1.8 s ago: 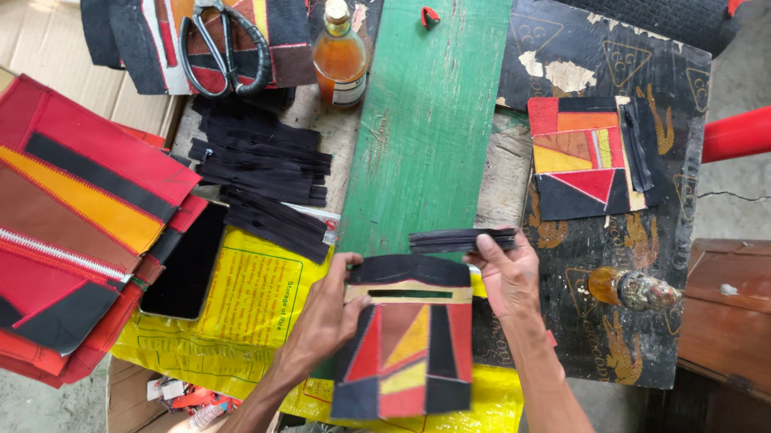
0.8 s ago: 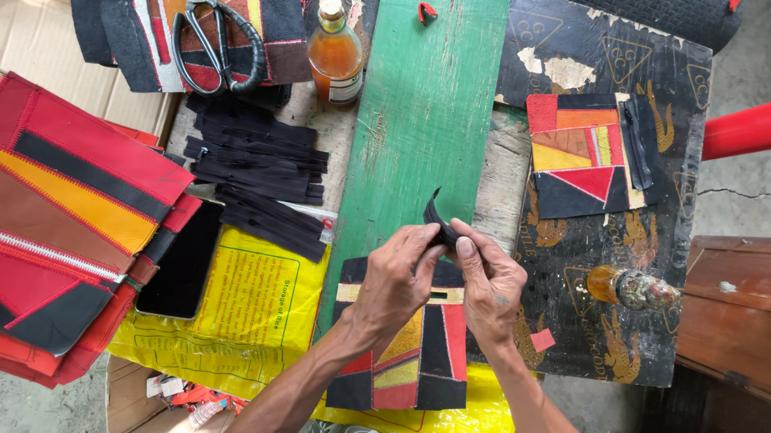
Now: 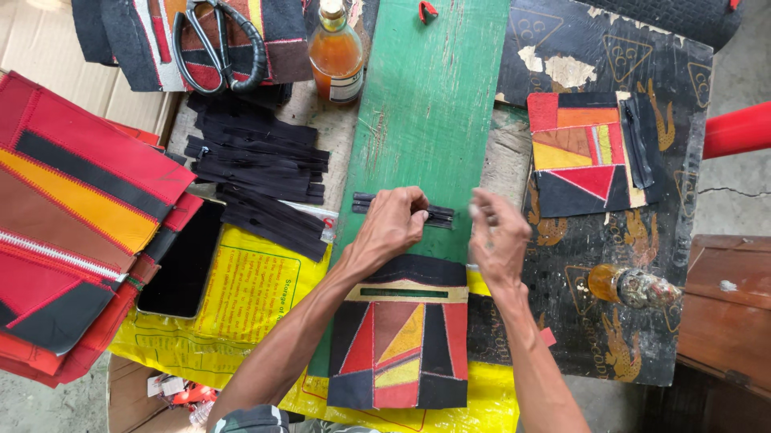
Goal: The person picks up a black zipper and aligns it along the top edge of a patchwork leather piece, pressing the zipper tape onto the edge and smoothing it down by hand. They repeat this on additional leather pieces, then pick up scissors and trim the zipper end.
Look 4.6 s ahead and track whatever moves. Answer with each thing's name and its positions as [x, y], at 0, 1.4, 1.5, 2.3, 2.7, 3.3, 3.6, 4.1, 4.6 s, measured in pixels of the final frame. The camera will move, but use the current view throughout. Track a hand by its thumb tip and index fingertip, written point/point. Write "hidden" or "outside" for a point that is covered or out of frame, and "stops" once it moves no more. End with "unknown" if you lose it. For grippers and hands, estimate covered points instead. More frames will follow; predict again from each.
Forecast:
patchwork leather panel with slot and green patch: [399, 333] [399, 333] [399, 333] [399, 333] [399, 333] [399, 333] [399, 333] [416, 363] [397, 339]
left hand: [423, 211]/[424, 205] [389, 202]/[380, 191] [385, 205]/[377, 190] [354, 204]/[355, 197] [338, 229]/[341, 207] [344, 222]/[353, 201] [338, 249]/[350, 245] outside/[388, 312] [357, 314]/[368, 280]
right hand: [476, 207]/[475, 190] [430, 222]/[434, 211] [429, 221]/[433, 210] [469, 226]/[475, 225] [467, 228]/[461, 205] [475, 235]/[475, 211] [468, 293]/[479, 263] [445, 360]/[463, 273] [501, 288]/[508, 252]

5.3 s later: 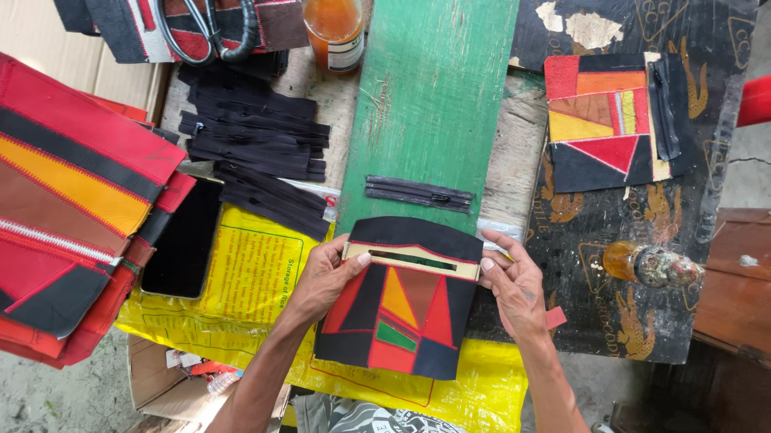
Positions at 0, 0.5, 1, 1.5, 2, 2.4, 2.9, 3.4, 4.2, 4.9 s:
patchwork leather panel with slot and green patch: [400, 298] [402, 296] [402, 295] [414, 237] [412, 226] stops
left hand: [368, 257]/[377, 246] [380, 271]/[382, 243] [378, 266]/[381, 250] [390, 212]/[392, 185] [393, 191]/[394, 166] [394, 189]/[395, 165] [394, 192]/[395, 168] [392, 190]/[393, 176] [394, 181]/[392, 167] [394, 180]/[392, 166]
right hand: [485, 260]/[486, 232] [472, 261]/[477, 234] [476, 253]/[477, 233] [486, 202]/[497, 184] [476, 183]/[488, 168] [475, 183]/[487, 165] [475, 186]/[489, 166] [469, 186]/[490, 160] [460, 188]/[465, 178] [457, 188]/[459, 174]

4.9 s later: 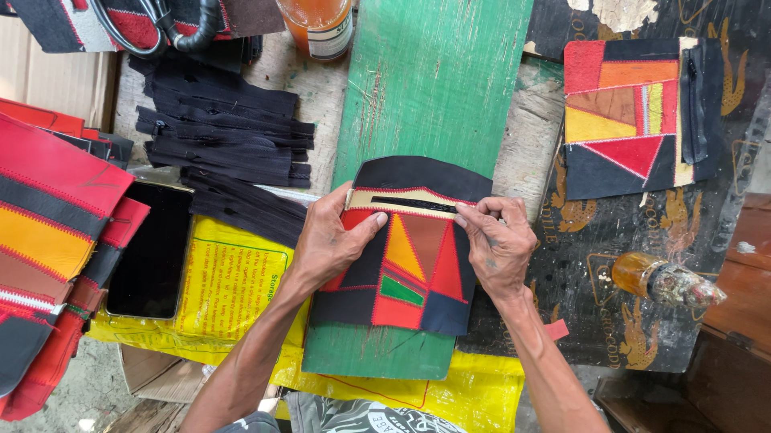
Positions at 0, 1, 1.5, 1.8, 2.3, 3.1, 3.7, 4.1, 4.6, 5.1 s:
black zipper: [417, 204] [414, 203] [412, 203] [405, 200] [404, 199] [402, 198] [393, 195] [390, 195] [378, 193] [373, 192]
left hand: [384, 214]/[382, 194] [370, 208]/[367, 190] [355, 200]/[352, 186] [336, 183]/[344, 170] [333, 181]/[343, 165] [334, 182]/[340, 165] [329, 181]/[332, 155] stops
right hand: [457, 217]/[460, 203] [444, 215]/[448, 199] [442, 216]/[445, 201] [438, 215]/[437, 196] [436, 214]/[435, 194] [434, 213]/[419, 190] [395, 207]/[391, 191] [390, 207]/[386, 189] [384, 203]/[373, 189] [371, 201]/[372, 188]

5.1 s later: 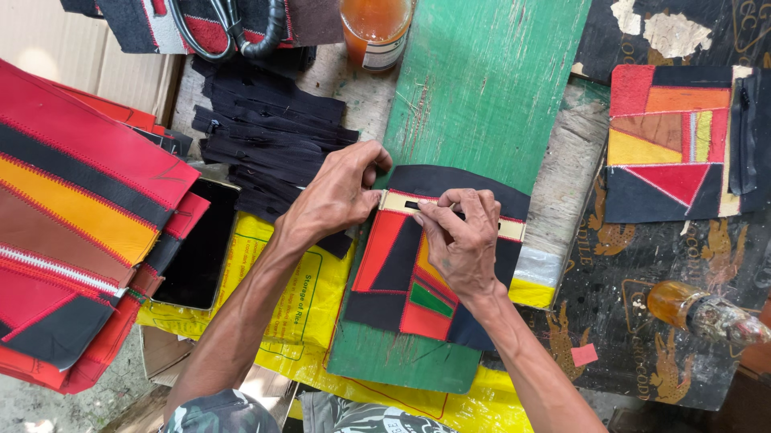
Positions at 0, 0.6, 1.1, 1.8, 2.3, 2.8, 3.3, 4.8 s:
black zipper: [414, 206] [408, 205] [426, 212] [452, 223] [459, 227] [466, 231] [461, 235] [436, 257]
patchwork leather panel with slot and green patch: [436, 256] [434, 257] [434, 259] [442, 268] [451, 274] [450, 276] [445, 279] [458, 205]
left hand: [381, 196]/[384, 166] [378, 197]/[381, 169] [391, 207]/[401, 183] [413, 223]/[428, 206] [481, 254]/[499, 231] [406, 230]/[417, 215] [411, 219]/[401, 172] [454, 335]/[460, 292]
right hand: [419, 217]/[422, 204] [409, 216]/[411, 199] [410, 216]/[412, 204] [470, 229]/[470, 215] [506, 240]/[509, 226] [511, 248]/[519, 233] [518, 242]/[541, 215] [483, 315]/[476, 310]

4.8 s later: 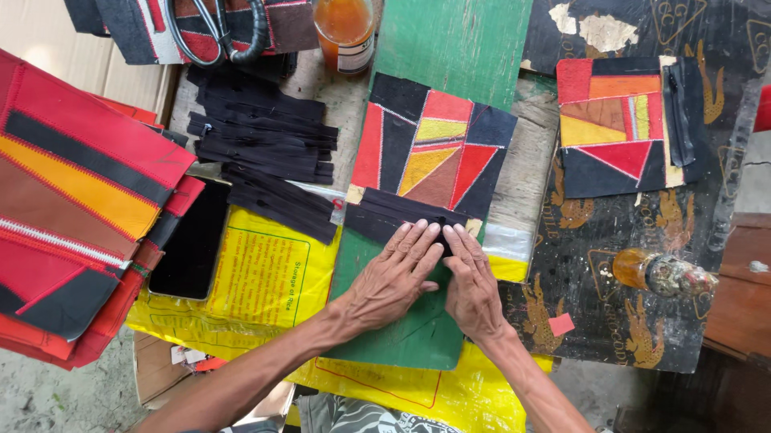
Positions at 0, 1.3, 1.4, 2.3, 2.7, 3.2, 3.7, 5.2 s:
black zipper: [412, 215] [417, 213] [415, 212] [440, 223] [438, 225] [443, 229] [431, 228] [421, 219]
left hand: [433, 286]/[435, 244] [392, 198]/[377, 174] [393, 190]/[379, 174] [443, 207]/[424, 181] [440, 210]/[426, 188] [446, 211]/[436, 184] [429, 212]/[423, 183] [417, 207]/[402, 177]
right hand: [457, 265]/[449, 258] [463, 209]/[471, 203] [460, 211]/[467, 204] [458, 213]/[469, 207] [448, 215]/[467, 210] [454, 219]/[469, 211] [445, 216]/[463, 207] [448, 216]/[467, 207]

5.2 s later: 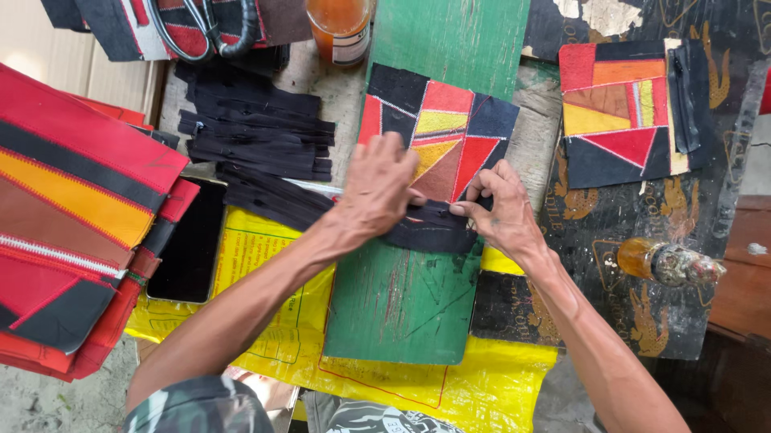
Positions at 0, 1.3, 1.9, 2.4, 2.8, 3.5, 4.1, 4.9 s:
black zipper: [428, 214] [409, 203] [407, 203] [406, 220] [407, 222] [409, 219] [412, 224] outside
patchwork leather panel with slot and green patch: [434, 160] [422, 153] [421, 155] [424, 173] [422, 179] [422, 177] [421, 182] outside
left hand: [424, 201]/[407, 171] [378, 256]/[366, 219] [385, 241]/[362, 214] [383, 266]/[366, 229] [390, 262]/[362, 236] [379, 250]/[359, 237] [382, 268]/[361, 234] outside
right hand: [455, 210]/[475, 200] [453, 243]/[449, 230] [459, 225]/[458, 206] [464, 252]/[464, 224] [457, 272]/[462, 239] [487, 239]/[500, 206] [481, 231]/[492, 187] [480, 251]/[481, 221]

